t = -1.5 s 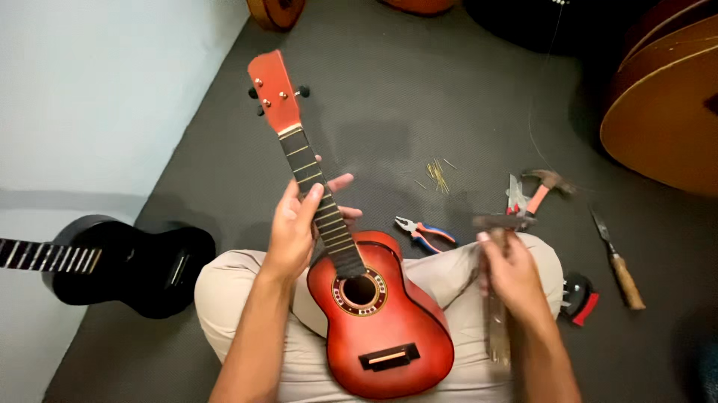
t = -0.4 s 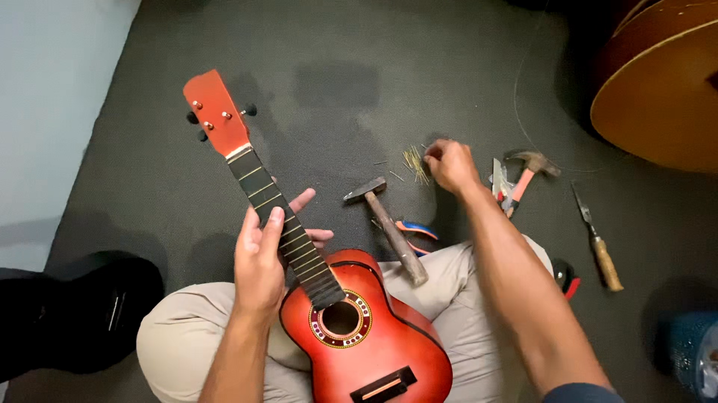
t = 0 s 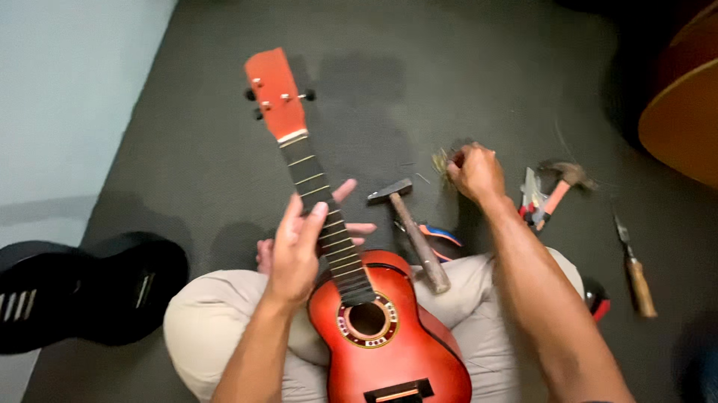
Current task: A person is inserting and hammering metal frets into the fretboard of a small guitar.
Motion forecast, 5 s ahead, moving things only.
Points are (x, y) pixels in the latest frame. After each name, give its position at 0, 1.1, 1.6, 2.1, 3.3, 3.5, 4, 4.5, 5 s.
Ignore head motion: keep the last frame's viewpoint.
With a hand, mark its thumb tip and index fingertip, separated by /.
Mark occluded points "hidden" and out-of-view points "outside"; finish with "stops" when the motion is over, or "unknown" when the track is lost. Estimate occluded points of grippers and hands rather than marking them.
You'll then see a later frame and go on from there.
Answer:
small red guitar: (351, 280) (359, 285) (337, 307) (337, 307) (334, 313) (335, 312) (331, 315) (325, 321) (325, 321)
left hand: (322, 208)/(327, 185) (325, 236)/(331, 205) (306, 244)/(317, 208) (306, 244)/(321, 212) (300, 243)/(314, 207) (304, 242)/(318, 206) (296, 237)/(323, 204) (301, 245)/(318, 206) (297, 242)/(311, 208)
right hand: (449, 166)/(455, 165) (330, 242)/(311, 247) (322, 248)/(302, 250) (324, 251)/(314, 249) (315, 242)/(312, 237) (318, 238)/(317, 236) (328, 242)/(325, 234) (318, 246)/(318, 241) (319, 249)/(323, 245)

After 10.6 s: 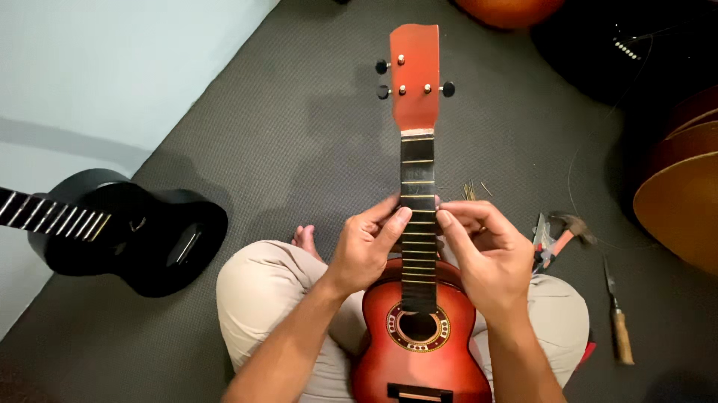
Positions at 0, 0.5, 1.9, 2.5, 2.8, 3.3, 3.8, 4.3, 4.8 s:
left hand: (418, 212)/(427, 189) (413, 212)/(425, 189) (415, 213)/(424, 188) (416, 210)/(428, 187) (415, 213)/(428, 189) (418, 208)/(430, 189) (420, 214)/(430, 190) (420, 218)/(425, 184) (400, 212)/(412, 183)

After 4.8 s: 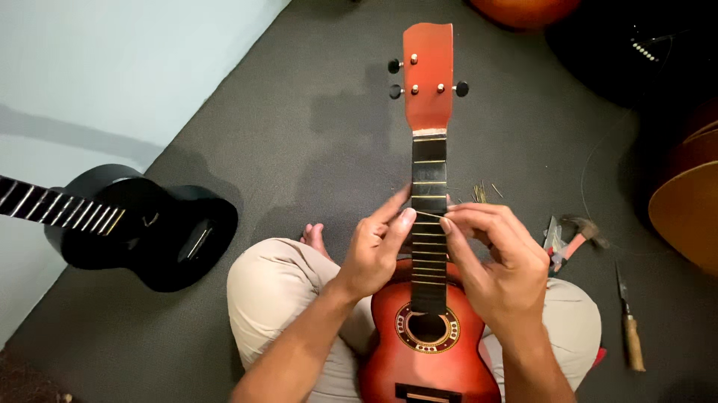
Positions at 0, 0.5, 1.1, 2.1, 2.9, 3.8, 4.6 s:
small red guitar: (429, 275) (429, 275) (429, 276) (429, 278) (429, 278) (428, 275) (443, 282)
thin brass fret wire: (429, 214) (427, 213) (428, 215) (429, 212) (430, 213) (428, 207) (445, 199)
left hand: (409, 213)/(422, 183) (406, 212)/(425, 185) (405, 212)/(418, 185) (415, 215)/(422, 183) (416, 218)/(424, 187) (413, 212)/(414, 183) (427, 204)/(436, 175)
right hand: (448, 224)/(448, 220) (450, 224)/(447, 219) (451, 225)/(448, 222) (449, 219)/(451, 215) (448, 215)/(453, 205) (442, 210)/(446, 201) (475, 296)/(461, 257)

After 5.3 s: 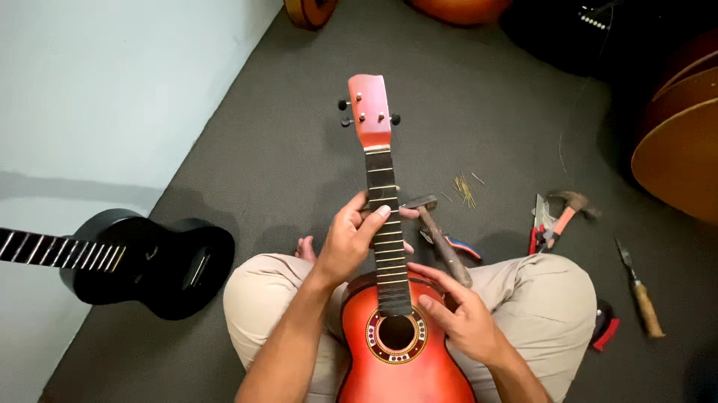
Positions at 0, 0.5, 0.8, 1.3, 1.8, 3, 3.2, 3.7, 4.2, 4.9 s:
small red guitar: (392, 285) (394, 292) (392, 293) (389, 286) (391, 288) (389, 296) (387, 295) stops
wooden-handled cross-peen hammer: (438, 235) (438, 235) (438, 235) (438, 230) (438, 224) (430, 190) (420, 186) (418, 189) (446, 212) (445, 266)
thin brass fret wire: (385, 212) (386, 220) (383, 221) (379, 218) (381, 218) (384, 225) stops
left hand: (389, 208)/(397, 199) (391, 218)/(395, 207) (388, 224)/(395, 205) (382, 217)/(389, 201) (380, 219)/(390, 201) (383, 223)/(388, 215) (378, 225)/(384, 223) (377, 226)/(385, 219) (378, 226)/(391, 214) (380, 229)/(389, 221)
right hand: (420, 296)/(407, 266) (425, 305)/(409, 274) (445, 241)/(447, 224) (444, 229)/(449, 229) (434, 246)/(440, 226) (398, 222)/(419, 218) (392, 221)/(413, 215) (391, 223)/(410, 217) (435, 237)/(443, 250) (449, 301)/(455, 287)

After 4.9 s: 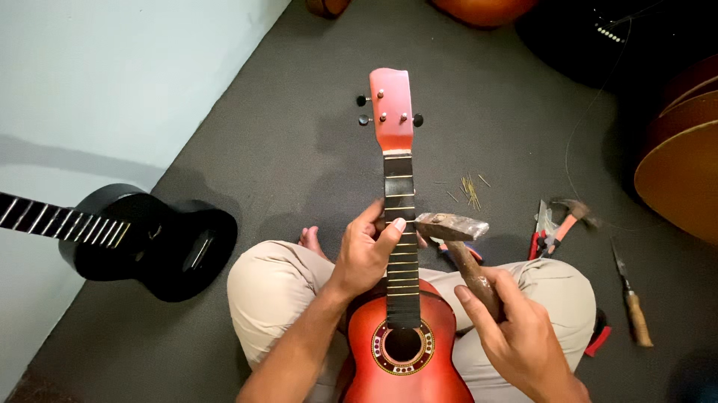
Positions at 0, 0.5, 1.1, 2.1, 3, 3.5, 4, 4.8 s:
small red guitar: (403, 293) (401, 292) (401, 292) (404, 292) (409, 280) (418, 284) stops
wooden-handled cross-peen hammer: (467, 264) (466, 263) (476, 273) (500, 303) (481, 292) (473, 287) (500, 278) (481, 277)
thin brass fret wire: (404, 221) (403, 221) (403, 223) (398, 223) (406, 220) (421, 223) hidden hidden
left hand: (403, 223)/(411, 216) (401, 222)/(410, 219) (402, 223)/(409, 223) (374, 216)/(412, 190) (383, 215)/(414, 184) (399, 204)/(430, 230) (398, 210)/(427, 224) (401, 219)/(429, 227)
right hand: (465, 299)/(471, 286) (464, 296)/(472, 278) (470, 305)/(478, 281) (459, 341)/(478, 324) (440, 332)/(457, 309) (437, 323)/(451, 305) (486, 297)/(479, 296) (477, 307)/(461, 313)

